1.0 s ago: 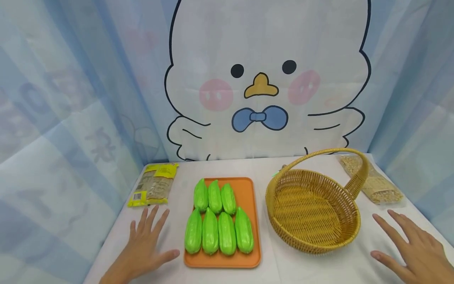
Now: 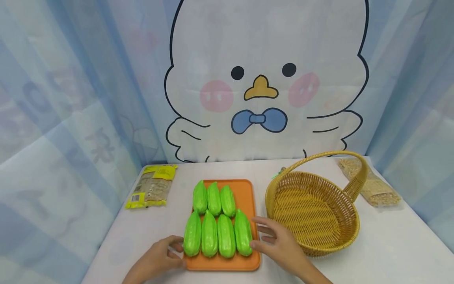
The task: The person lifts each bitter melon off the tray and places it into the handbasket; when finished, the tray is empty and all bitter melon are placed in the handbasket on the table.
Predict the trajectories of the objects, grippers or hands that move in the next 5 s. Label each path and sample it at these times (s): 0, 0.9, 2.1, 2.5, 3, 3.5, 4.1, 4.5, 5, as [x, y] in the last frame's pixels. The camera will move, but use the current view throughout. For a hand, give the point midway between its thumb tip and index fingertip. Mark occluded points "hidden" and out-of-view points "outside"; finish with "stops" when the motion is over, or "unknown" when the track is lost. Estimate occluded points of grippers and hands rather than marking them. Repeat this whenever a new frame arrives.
green bitter melon: [243, 234] [243, 233] [249, 231] [286, 234] [305, 204] [289, 205] [285, 213] stops
right hand: [252, 229] [242, 236] [253, 233] [293, 236] [311, 207] [293, 205] [288, 213] stops

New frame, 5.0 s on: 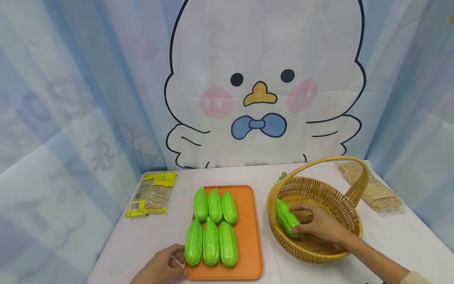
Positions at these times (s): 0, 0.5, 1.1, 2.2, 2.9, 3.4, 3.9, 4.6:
green bitter melon: [228, 245] [228, 245] [228, 245] [228, 244] [231, 244] [246, 235] [284, 233] [309, 208]
right hand: [291, 218] [293, 211] [246, 237] [227, 247] [232, 245] [251, 237] [293, 237] [316, 210]

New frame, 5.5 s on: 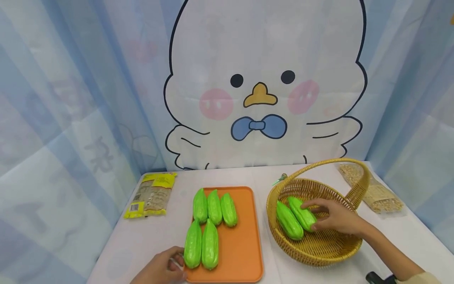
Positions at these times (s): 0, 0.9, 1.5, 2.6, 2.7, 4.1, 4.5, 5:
green bitter melon: [210, 245] [210, 245] [210, 245] [210, 245] [210, 245] [211, 245] [216, 241] [250, 248]
right hand: [307, 216] [304, 218] [305, 209] [216, 248] [214, 248] [209, 248] [216, 245] [254, 251]

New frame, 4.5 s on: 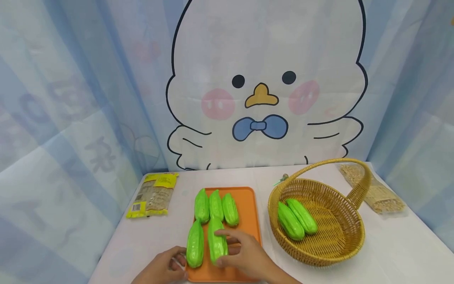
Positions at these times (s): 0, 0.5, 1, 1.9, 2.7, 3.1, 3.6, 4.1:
green bitter melon: [218, 241] [252, 247] [301, 239] [320, 207] [317, 211] stops
right hand: [217, 244] [256, 250] [309, 242] [322, 210] [318, 213] stops

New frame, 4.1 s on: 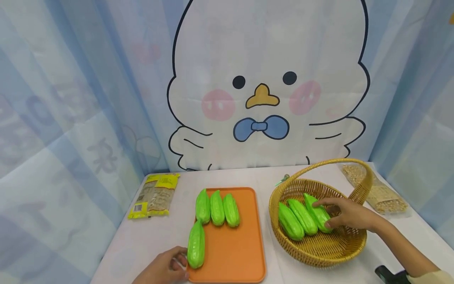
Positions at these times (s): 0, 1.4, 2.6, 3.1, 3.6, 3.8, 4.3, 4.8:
green bitter melon: [196, 245] [196, 245] [195, 244] [196, 244] [202, 245] [211, 241] [249, 236] [296, 226]
right hand: [318, 214] [204, 243] [193, 250] [194, 249] [203, 247] [213, 244] [255, 240] [304, 231]

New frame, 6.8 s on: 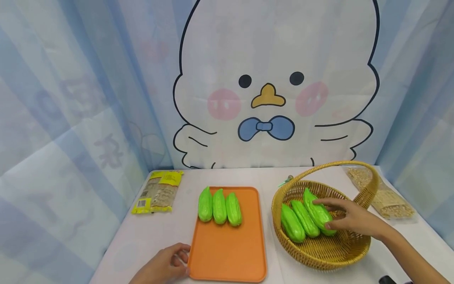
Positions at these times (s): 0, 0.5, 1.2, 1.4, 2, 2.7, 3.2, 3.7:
green bitter melon: [233, 209] [233, 209] [233, 209] [233, 209] [233, 208] [234, 209] [231, 210] [253, 229]
right hand: [319, 211] [322, 207] [246, 217] [236, 211] [233, 211] [233, 210] [231, 213] [260, 233]

